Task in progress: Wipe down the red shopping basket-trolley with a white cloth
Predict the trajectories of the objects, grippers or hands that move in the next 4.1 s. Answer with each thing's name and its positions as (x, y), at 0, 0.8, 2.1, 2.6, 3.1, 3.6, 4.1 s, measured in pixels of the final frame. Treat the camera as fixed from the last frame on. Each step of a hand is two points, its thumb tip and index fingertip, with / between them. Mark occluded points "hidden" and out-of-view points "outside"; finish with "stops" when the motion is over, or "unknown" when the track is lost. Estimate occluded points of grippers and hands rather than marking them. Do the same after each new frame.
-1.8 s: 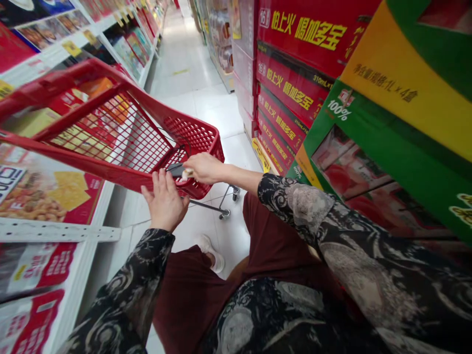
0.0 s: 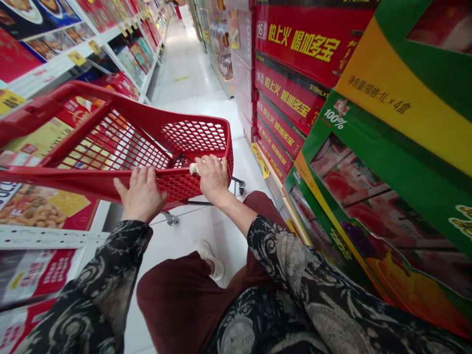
red shopping basket-trolley: (140, 157) (126, 166) (127, 167) (130, 165) (131, 166) (130, 168) (128, 167)
white cloth: (195, 169) (187, 159) (164, 168) (160, 170) (158, 169) (51, 183) (141, 174)
left hand: (166, 185)/(154, 164) (157, 190)/(140, 168) (167, 179)/(158, 153) (152, 176)/(157, 166) (166, 171)/(162, 177) (97, 186)/(108, 172) (140, 188)/(138, 169)
right hand: (202, 168)/(196, 159) (197, 160)/(188, 153) (170, 171)/(159, 154) (198, 175)/(192, 154) (201, 176)/(191, 161) stops

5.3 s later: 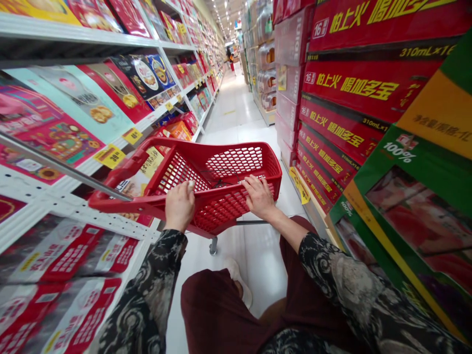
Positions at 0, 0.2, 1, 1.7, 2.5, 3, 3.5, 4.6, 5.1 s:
red shopping basket-trolley: (198, 183) (197, 181) (195, 182) (193, 183) (194, 186) (195, 188) (188, 193) (162, 193) (178, 192)
white cloth: (190, 186) (224, 181) (229, 183) (230, 179) (248, 180) (251, 179) (167, 202) (78, 190) (147, 229)
left hand: (193, 188)/(192, 182) (224, 190)/(225, 179) (225, 190)/(229, 179) (234, 186)/(230, 171) (224, 201)/(220, 184) (228, 202)/(222, 183) (167, 227)/(148, 215) (152, 231)/(129, 219) (150, 225)/(152, 219)
right hand: (248, 196)/(241, 181) (249, 196)/(242, 181) (249, 198)/(241, 183) (228, 202)/(227, 177) (252, 192)/(242, 181) (258, 187)/(246, 177) (176, 208)/(161, 204) (99, 200)/(72, 199) (149, 219)/(135, 211)

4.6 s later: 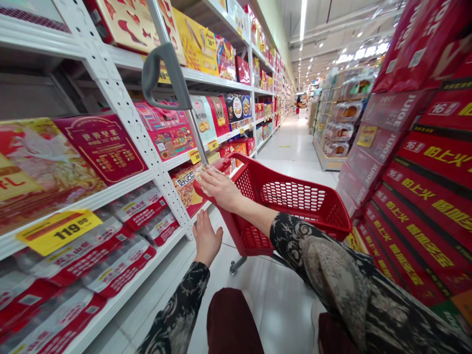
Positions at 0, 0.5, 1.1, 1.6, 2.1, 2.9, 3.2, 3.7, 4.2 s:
white cloth: (202, 177) (221, 224) (216, 231) (223, 240) (214, 212) (230, 203) (247, 224) (264, 226) (281, 231)
left hand: (218, 227)/(208, 209) (224, 222)/(225, 217) (224, 226)/(223, 227) (225, 226)/(230, 226) (215, 221)/(226, 227) (234, 236)/(226, 220) (241, 244)/(234, 227) (259, 251)/(256, 231) (279, 253)/(277, 229)
right hand: (208, 189)/(196, 181) (226, 217)/(219, 206) (226, 227)/(223, 222) (226, 242)/(220, 231) (219, 225)/(210, 219) (236, 217)/(228, 214) (251, 237)/(243, 234) (269, 240)/(262, 234) (286, 244)/(279, 237)

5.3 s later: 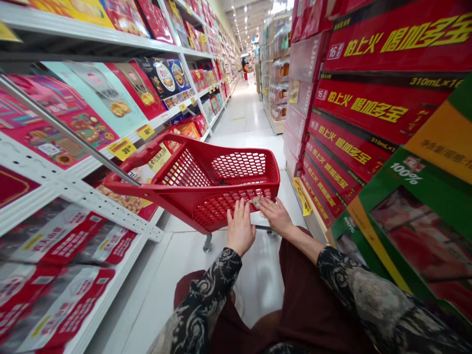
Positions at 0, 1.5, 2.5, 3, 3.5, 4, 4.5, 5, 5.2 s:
red shopping basket-trolley: (202, 183) (214, 185) (199, 183) stops
white cloth: (257, 202) (250, 195) (236, 206) (225, 205) (220, 209) (230, 213) (229, 177) (238, 192) (231, 199)
left hand: (251, 225)/(248, 203) (250, 225)/(245, 204) (227, 225)/(218, 206) (228, 219)/(220, 206) (227, 212)/(223, 206) (236, 221)/(229, 208) (223, 187)/(231, 177) (235, 203)/(244, 198) (231, 208)/(240, 203)
right hand: (262, 213)/(256, 206) (257, 208)/(252, 197) (242, 214)/(237, 208) (231, 214)/(226, 208) (228, 216)/(220, 208) (237, 211)/(235, 207) (258, 199)/(257, 194) (257, 210)/(252, 206) (258, 210)/(254, 206)

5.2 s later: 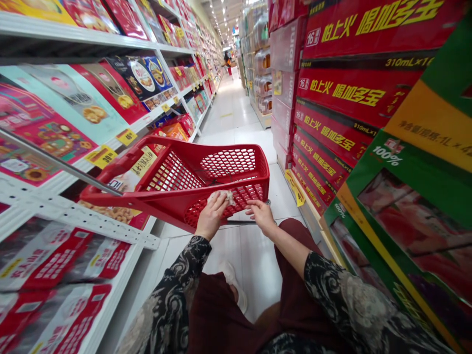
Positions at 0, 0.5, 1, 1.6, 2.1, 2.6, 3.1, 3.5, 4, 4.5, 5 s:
red shopping basket-trolley: (189, 184) (188, 183) (188, 184) (188, 185) (187, 185) (189, 185) (189, 187) (191, 192) (197, 190) stops
white cloth: (223, 198) (220, 198) (211, 195) (207, 202) (202, 192) (195, 188) (210, 199) (218, 193) (232, 184) (234, 187) (232, 199)
left hand: (223, 207)/(232, 201) (218, 209)/(227, 200) (210, 206)/(218, 196) (203, 214)/(211, 202) (198, 205)/(206, 192) (187, 204)/(193, 188) (199, 210)/(209, 197) (217, 205)/(226, 193) (225, 197)/(232, 185) (230, 199)/(237, 188) (232, 210)/(241, 202)
right hand: (251, 206)/(247, 202) (246, 198)/(240, 190) (237, 197)/(232, 182) (243, 200)/(237, 186) (233, 195)/(228, 180) (238, 197)/(232, 182) (242, 198)/(235, 183) (241, 200)/(237, 183) (248, 197)/(244, 179) (245, 202)/(240, 183) (247, 195)/(242, 177)

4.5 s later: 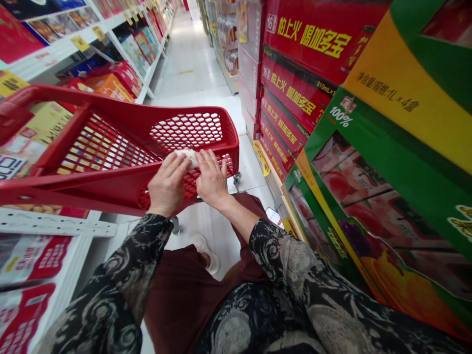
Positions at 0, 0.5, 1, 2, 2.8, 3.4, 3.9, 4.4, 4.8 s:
red shopping basket-trolley: (129, 159) (131, 160) (122, 157) (125, 157) (120, 155) (124, 158) (140, 154) (154, 154) (152, 154)
white cloth: (187, 158) (188, 173) (196, 166) (214, 158) (207, 173) (163, 150) (162, 148) (180, 162) (173, 164)
left hand: (183, 172)/(191, 159) (189, 185)/(200, 176) (198, 179)/(206, 172) (219, 170)/(224, 163) (211, 181)/(217, 176) (160, 166)/(168, 152) (156, 165)/(165, 151) (180, 175)/(190, 168) (167, 176)/(162, 161)
right hand: (203, 175)/(196, 154) (204, 167)/(197, 146) (213, 162)/(208, 146) (231, 157)/(225, 140) (225, 160)/(216, 142) (221, 161)/(211, 147) (235, 147)/(228, 135) (193, 153)/(185, 136) (186, 179)/(180, 156)

